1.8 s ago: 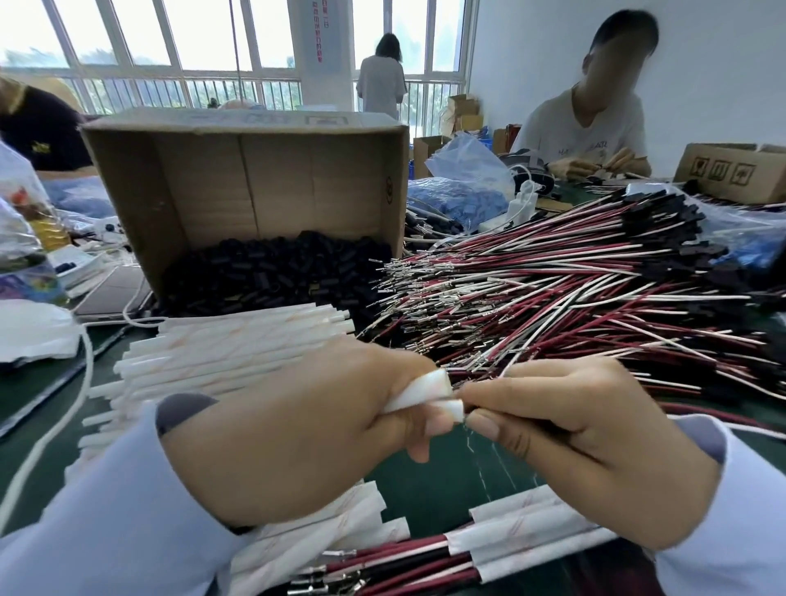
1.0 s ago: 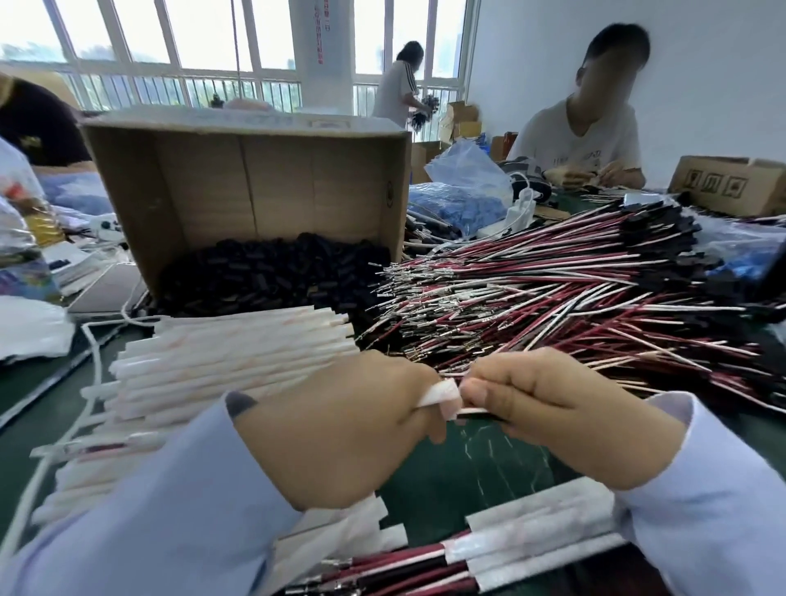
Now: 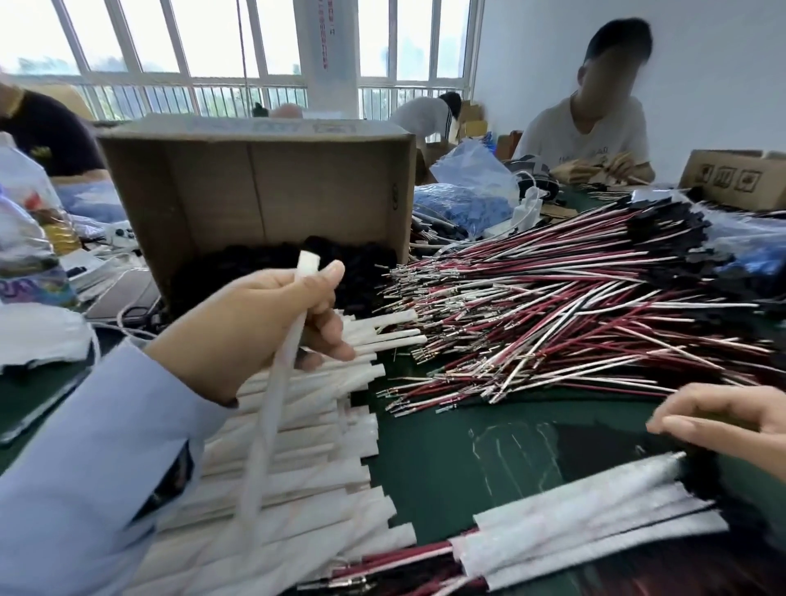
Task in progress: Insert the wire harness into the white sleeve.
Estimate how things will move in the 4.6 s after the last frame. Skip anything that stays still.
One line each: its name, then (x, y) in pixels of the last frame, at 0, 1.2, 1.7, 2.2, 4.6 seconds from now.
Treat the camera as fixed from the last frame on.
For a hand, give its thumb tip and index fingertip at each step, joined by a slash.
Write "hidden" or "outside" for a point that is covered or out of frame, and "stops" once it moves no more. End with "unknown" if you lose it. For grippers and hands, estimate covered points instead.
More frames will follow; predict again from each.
white sleeve: (276, 387) (343, 394) (366, 379) (389, 364) (424, 392)
red, white and black wire harness: hidden (565, 268) (509, 307) (418, 372) (481, 393)
left hand: (347, 259)/(323, 306) (414, 306)/(428, 325) unknown
right hand: (661, 435)/(650, 434) (610, 262)/(612, 257) unknown

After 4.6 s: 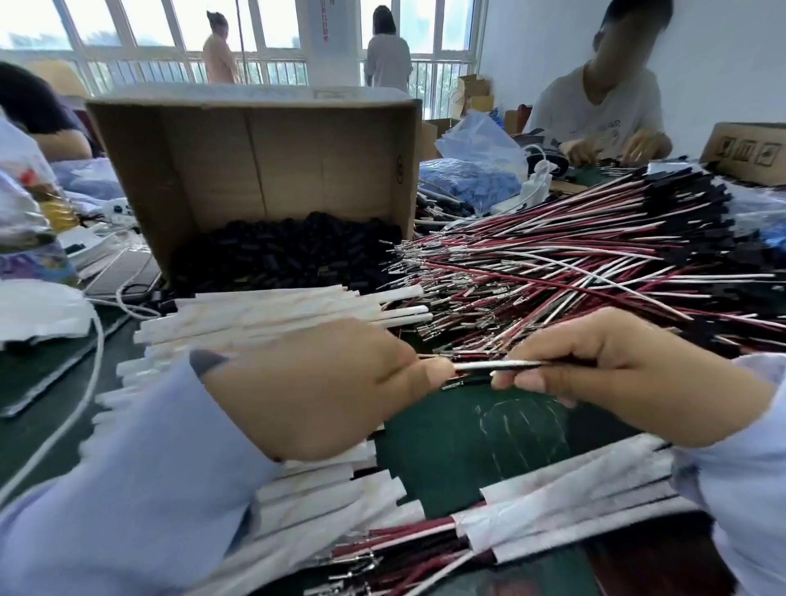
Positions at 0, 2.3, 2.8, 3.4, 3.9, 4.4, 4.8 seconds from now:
bunch of sleeved wire harnesses: (553, 514) hidden (651, 454) stops
red, white and black wire harness: hidden (580, 294) (584, 288) (591, 275) (557, 344) (574, 333) (528, 306)

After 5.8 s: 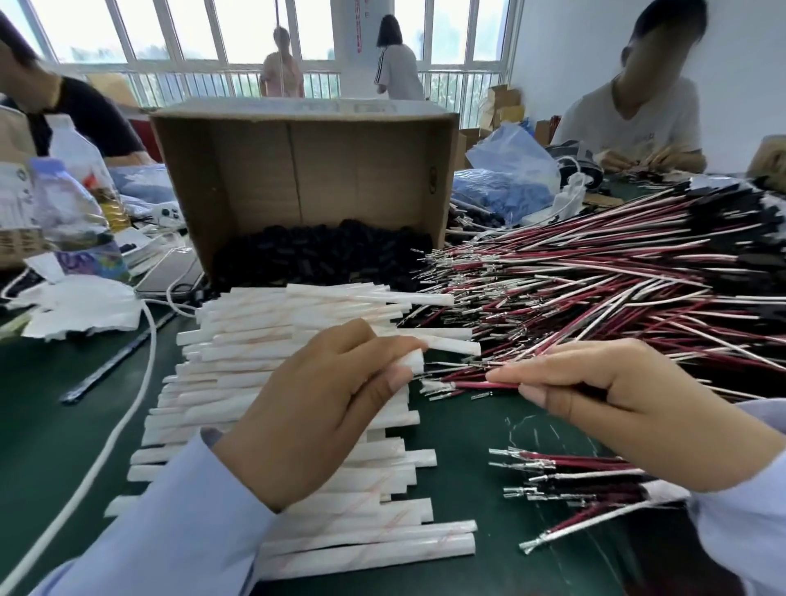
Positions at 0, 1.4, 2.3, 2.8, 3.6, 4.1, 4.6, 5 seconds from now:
red, white and black wire harness: (510, 386) (498, 394) (469, 395) (491, 443) (516, 428) (607, 460) (693, 490) (673, 486)
white sleeve: (403, 365) (416, 385) (428, 393) (453, 442) (456, 429) (609, 463) (754, 494) (730, 492)
left hand: (416, 367)/(437, 339) (434, 384)/(444, 368) (436, 384)/(442, 381) (473, 444)/(435, 460) (497, 439)/(433, 424) unknown
right hand: (520, 393)/(483, 379) (483, 411)/(486, 400) (481, 396)/(450, 362) (463, 396)/(430, 358) (501, 449)/(509, 452) unknown

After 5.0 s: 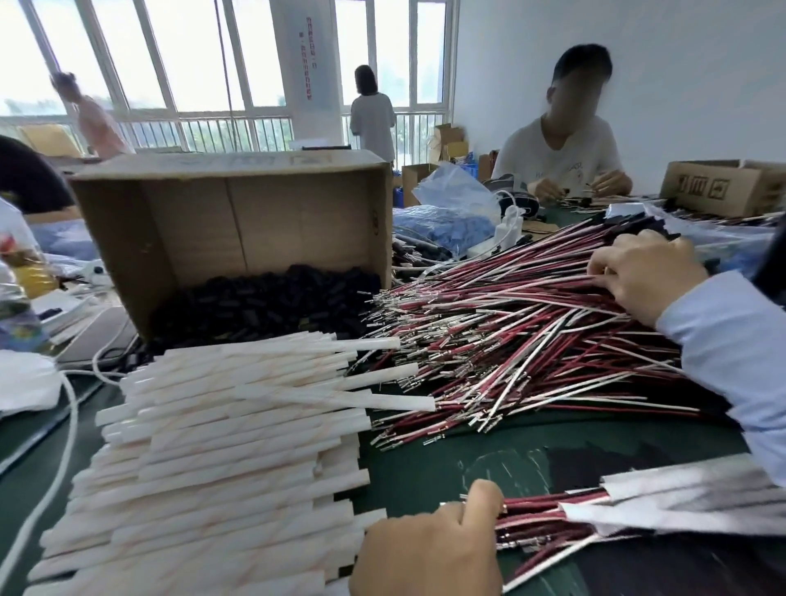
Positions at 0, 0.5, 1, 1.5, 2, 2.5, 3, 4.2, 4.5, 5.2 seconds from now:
red, white and black wire harness: (620, 517) (564, 579) stops
white sleeve: (669, 519) (604, 574) stops
red, white and black wire harness: (565, 280) (557, 375) (471, 500) (456, 455) (448, 426) (428, 452) (428, 450) (415, 502) (402, 488) (465, 469)
white sleeve: hidden hidden hidden outside (371, 433) (371, 437) (374, 446) (366, 510) (379, 484) (419, 473)
white sleeve: hidden hidden hidden outside (354, 429) (340, 436) (338, 444) (329, 497) (360, 480) (413, 466)
left hand: (485, 590)/(494, 555) (556, 570)/(524, 494) (465, 476)/(448, 522) outside (373, 441)/(356, 461) (366, 442)/(387, 463) (367, 457)/(397, 475) (355, 528)/(381, 546) (397, 519)/(376, 532) (429, 500)/(379, 474)
right hand: (594, 269)/(590, 269) (563, 395)/(581, 398) (478, 514)/(471, 507) (450, 449)/(434, 448) (450, 419)/(476, 456) (443, 459)/(416, 442) (443, 457)/(417, 444) (423, 487)/(406, 504) (391, 491)/(379, 485) (457, 482)/(457, 484)

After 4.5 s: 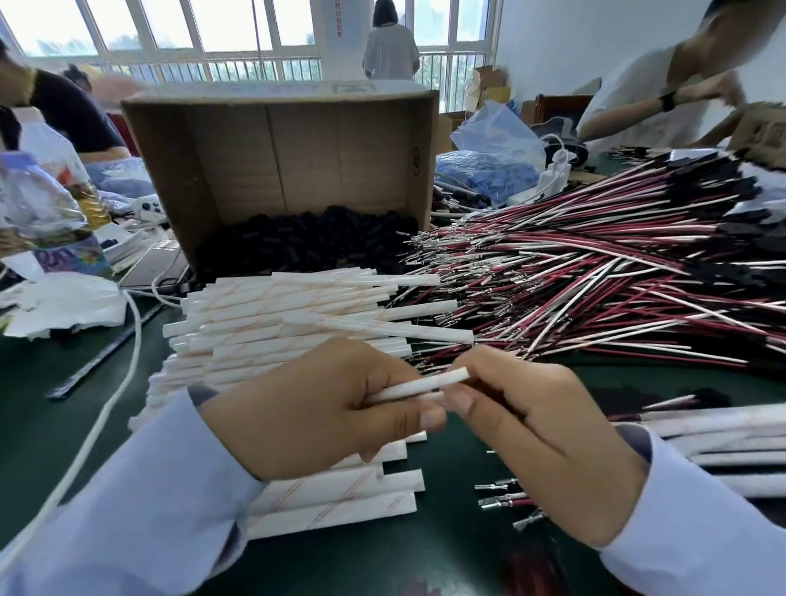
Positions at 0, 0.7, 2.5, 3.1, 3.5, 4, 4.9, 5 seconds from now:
red, white and black wire harness: (454, 392) (514, 382) (636, 416) stops
white sleeve: (424, 398) (463, 390) (699, 416) (699, 416) hidden hidden hidden hidden
white sleeve: (411, 387) (463, 376) (603, 402) (538, 352) (496, 299) (472, 266) (492, 305) (493, 313)
red, white and black wire harness: hidden hidden (645, 318) (638, 334) (535, 323) (570, 282) (565, 319) (561, 323)
left hand: (449, 418)/(423, 435) (482, 401)/(427, 385) (583, 399)/(622, 384) (554, 371)/(561, 400) (514, 300)/(537, 322) (477, 263)/(498, 280) (492, 303)/(521, 293) (493, 309)/(518, 298)
right hand: (443, 394)/(430, 392) (502, 396)/(498, 403) (660, 359)/(663, 365) (641, 346)/(657, 339) (536, 327)/(518, 325) (587, 289)/(567, 267) (586, 326)/(554, 325) (585, 329)/(553, 310)

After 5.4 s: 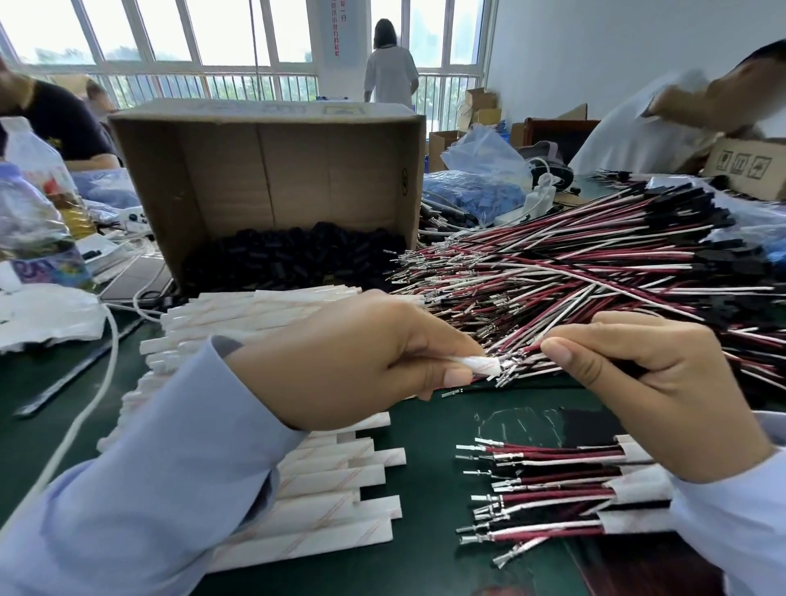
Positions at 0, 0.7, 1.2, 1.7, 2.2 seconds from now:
white sleeve: (473, 365) (466, 371) (463, 391) (490, 407) hidden
red, white and black wire harness: (536, 356) (525, 369) (500, 392) (499, 395) (498, 429)
left hand: (475, 363)/(491, 362) (467, 361)/(488, 386) (467, 384)/(458, 402) (499, 388)/(475, 444) (502, 411)/(436, 447)
right hand: (548, 349)/(533, 342) (539, 370)/(517, 371) (502, 386)/(508, 405) (505, 370)/(480, 365) (490, 444)/(477, 450)

